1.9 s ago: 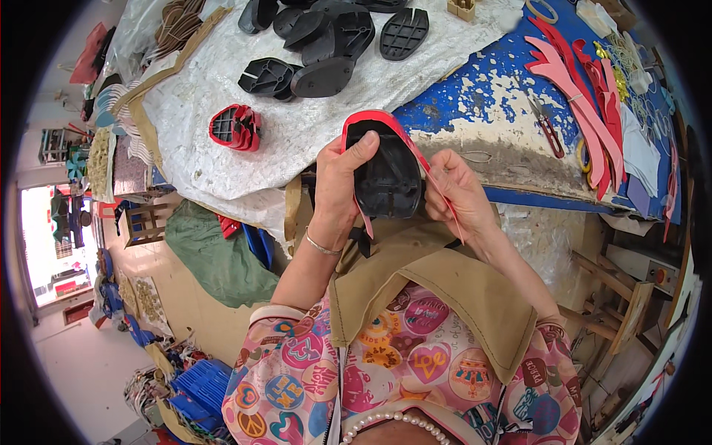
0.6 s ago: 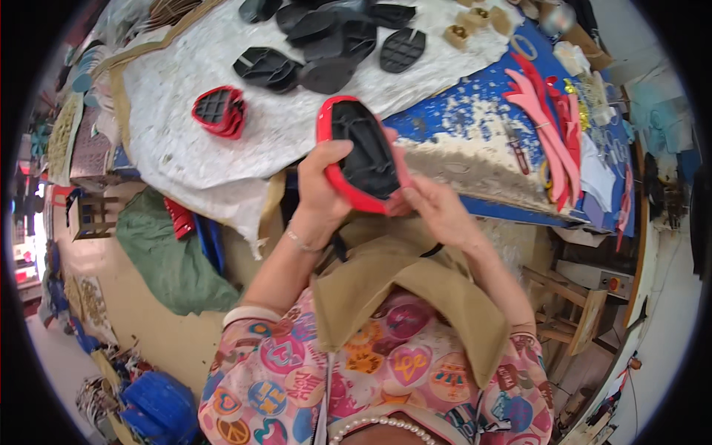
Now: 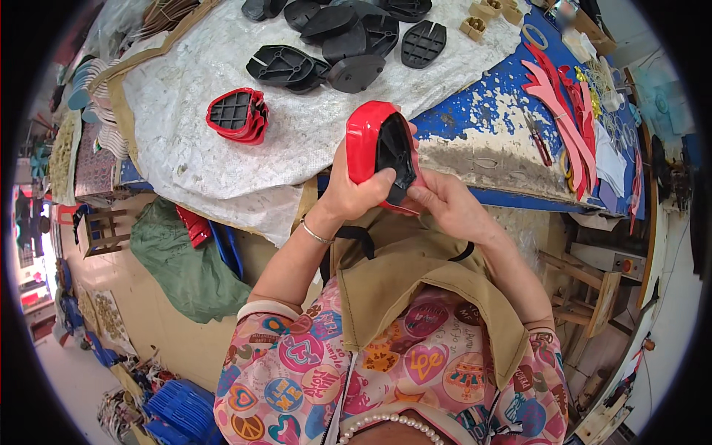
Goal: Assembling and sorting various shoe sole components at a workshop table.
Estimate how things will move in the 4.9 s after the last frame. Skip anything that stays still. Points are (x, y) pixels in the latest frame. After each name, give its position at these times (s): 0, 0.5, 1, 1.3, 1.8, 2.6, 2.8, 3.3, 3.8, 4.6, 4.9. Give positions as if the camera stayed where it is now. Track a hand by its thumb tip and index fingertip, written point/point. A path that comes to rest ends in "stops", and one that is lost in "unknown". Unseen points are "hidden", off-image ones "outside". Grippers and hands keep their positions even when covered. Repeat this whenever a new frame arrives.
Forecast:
black sole wrapped in red trim: (383, 154) (421, 154) (454, 140) (465, 137) (455, 147) (459, 143) (459, 143) (451, 143) (458, 148) (463, 157) (459, 150)
left hand: (395, 169)/(395, 109) (449, 177)/(450, 109) (471, 167)/(477, 108) (473, 130)/(479, 95) (475, 123)/(463, 120) (458, 138)/(455, 125) (458, 139)/(454, 124) (437, 145)/(430, 132) (446, 148)/(440, 135) (453, 159)/(451, 144) (449, 152)/(453, 137)
right hand: (415, 185)/(399, 188) (444, 166)/(436, 186) (461, 147)/(452, 165) (483, 132)/(481, 135) (472, 134)/(479, 134) (474, 150)/(486, 153) (475, 149)/(487, 153) (473, 151)/(485, 158) (481, 159)/(490, 158) (471, 158)/(467, 142) (466, 153)/(470, 136)

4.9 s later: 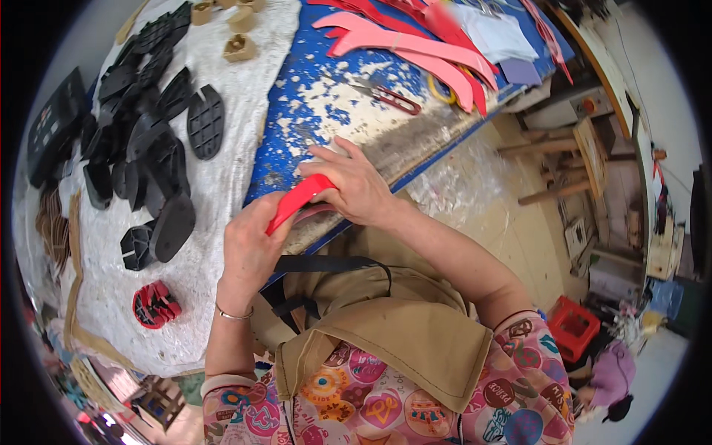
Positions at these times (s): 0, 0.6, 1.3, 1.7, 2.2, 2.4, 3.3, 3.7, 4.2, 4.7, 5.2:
black sole wrapped in red trim: (303, 202) (282, 208) (286, 199) (289, 262) (294, 251) (286, 251) (302, 248) (289, 239) (298, 257) (308, 285) (324, 303)
left hand: (292, 218)/(284, 203) (264, 219)/(259, 203) (291, 216)/(253, 165) (290, 263)/(237, 200) (256, 275)/(253, 258) (241, 277)/(240, 257) (276, 276)/(300, 272) (279, 269)/(295, 277) (272, 272)/(273, 252) (263, 276)/(272, 254) (306, 284)/(298, 269)
right hand: (315, 193)/(307, 172) (304, 205)/(304, 158) (308, 188)/(305, 169) (315, 266)/(302, 243) (341, 246)/(323, 222) (348, 245)/(332, 221) (300, 253)/(294, 229) (287, 250)/(288, 228) (296, 257)/(282, 227) (310, 279)/(289, 255) (307, 263)/(288, 251)

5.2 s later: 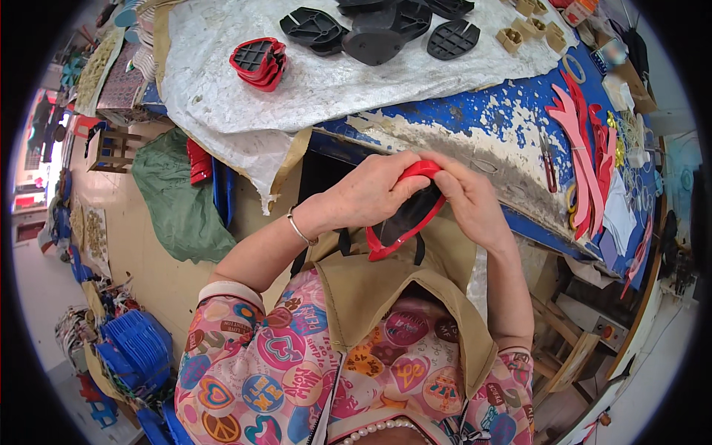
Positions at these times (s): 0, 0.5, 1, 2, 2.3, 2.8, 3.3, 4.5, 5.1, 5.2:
black sole wrapped in red trim: (407, 208) (405, 199) (405, 165) (454, 167) (437, 173) (421, 175) (423, 153) (226, 41) (257, 55) (258, 54)
left hand: (425, 180)/(421, 168) (416, 165)/(413, 164) (402, 125)/(407, 128) (416, 131)/(440, 147) (431, 153)/(439, 163) (432, 148)/(428, 161) (410, 106)/(425, 109) (220, 54)/(232, 49) (245, 71)/(236, 43) (248, 70)/(237, 38)
right hand: (444, 170)/(431, 152) (431, 171)/(429, 153) (426, 185)/(446, 146) (480, 196)/(479, 172) (457, 196)/(459, 179) (457, 165)/(445, 171) (443, 177)/(452, 141) (445, 176)/(434, 158) (570, 161)/(572, 156) (587, 167)/(593, 163)

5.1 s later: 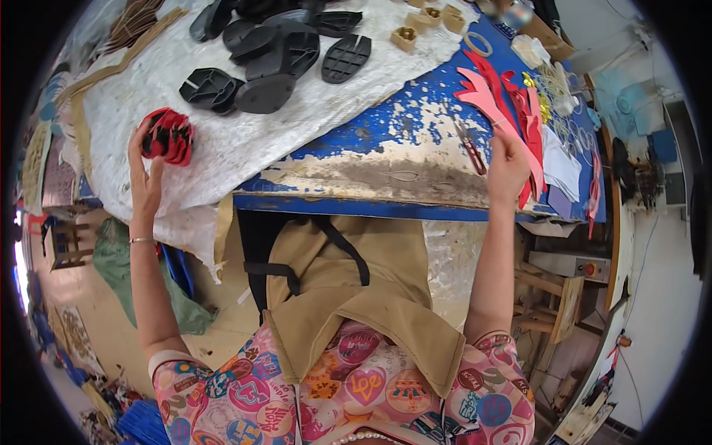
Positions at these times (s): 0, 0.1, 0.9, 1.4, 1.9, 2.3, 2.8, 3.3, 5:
red strip with pink backing: (535, 117) (535, 117) (535, 117) (535, 117) (537, 110) (534, 114) (584, 121) (445, 125) (424, 161)
left hand: (158, 154)/(145, 126) (160, 153)/(143, 122) (375, 221)/(385, 210) (408, 202)/(416, 195) (481, 163)/(497, 148) (479, 186)/(493, 175) (484, 181)/(495, 172) (476, 135)/(469, 119) (423, 163)/(422, 171)
right hand: (493, 139)/(494, 133) (514, 136)/(519, 129) (502, 124)/(513, 116) (488, 133)/(500, 121) (540, 126)/(539, 127) (532, 123)/(537, 127) (597, 117)/(597, 114) (475, 168)/(476, 154) (436, 169)/(439, 161)

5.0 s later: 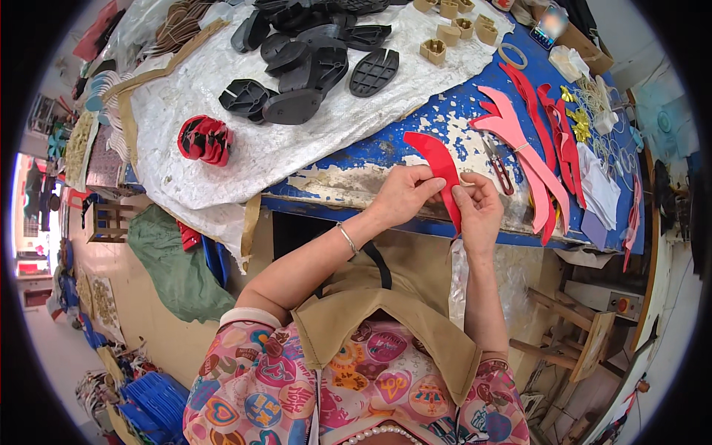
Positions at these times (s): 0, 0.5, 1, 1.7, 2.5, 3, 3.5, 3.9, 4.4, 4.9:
black sole with grid ribs: (293, 107) (293, 107) (293, 107) (293, 107) (299, 107) (332, 114) (384, 171) (384, 168) (377, 180) (385, 177)
red strip with pink backing: (446, 178) (440, 172) (441, 183) (583, 247) (469, 253) (460, 272) (448, 242) (444, 239) (443, 235) (433, 194)
second red strip with pink backing: (436, 156) (438, 155) (434, 156) (465, 141) (467, 114) stops
left hand: (444, 181)/(444, 188) (435, 180)/(437, 191) (435, 181)/(436, 182) (436, 108)/(438, 116) (284, 113)/(271, 100) (340, 111)/(328, 113) (373, 150)/(371, 130) (369, 166)/(364, 137) (358, 164)/(351, 150) (371, 160)/(373, 146)
right hand: (459, 187)/(462, 179) (444, 189)/(449, 180) (443, 182)/(444, 181) (606, 240)/(607, 232) (500, 232)/(489, 221) (487, 237)/(475, 230) (465, 222)/(457, 216) (455, 218)/(447, 214) (447, 219)/(444, 211) (440, 178)/(437, 176)

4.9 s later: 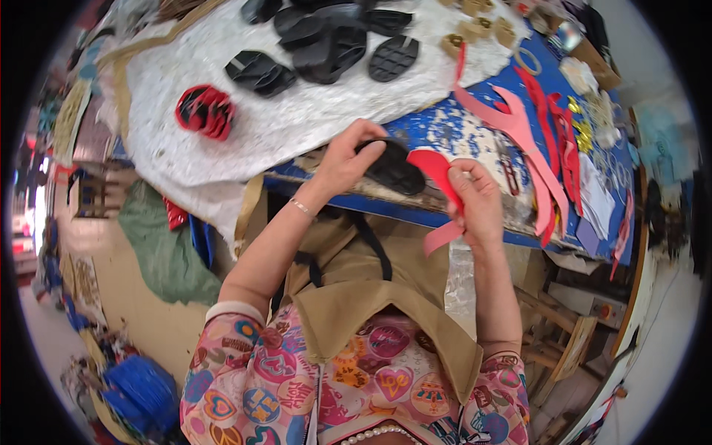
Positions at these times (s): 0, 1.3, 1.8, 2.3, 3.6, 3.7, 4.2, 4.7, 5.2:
black sole with grid ribs: (392, 166) (393, 180) (388, 181) (385, 199) (353, 209) (357, 207) (356, 211) (340, 202) (329, 210)
red strip with pink backing: (447, 187) (405, 162) (406, 174) (407, 179) (368, 162) (370, 162) (332, 174) (314, 174) (298, 168)
left hand: (381, 146)/(383, 132) (387, 147)/(387, 154) (383, 140)/(384, 149) (353, 172)/(352, 127) (360, 170)/(364, 167) (363, 172)/(365, 164) (346, 195)/(385, 189) (335, 203)/(353, 176) (327, 224)/(343, 172)
right hand: (452, 171)/(448, 169) (409, 156)/(413, 149) (423, 201)/(431, 199) (446, 198)/(445, 190) (395, 211)/(394, 213) (395, 209)/(394, 211) (387, 230)/(380, 220) (371, 237)/(361, 236) (374, 221)/(357, 239)

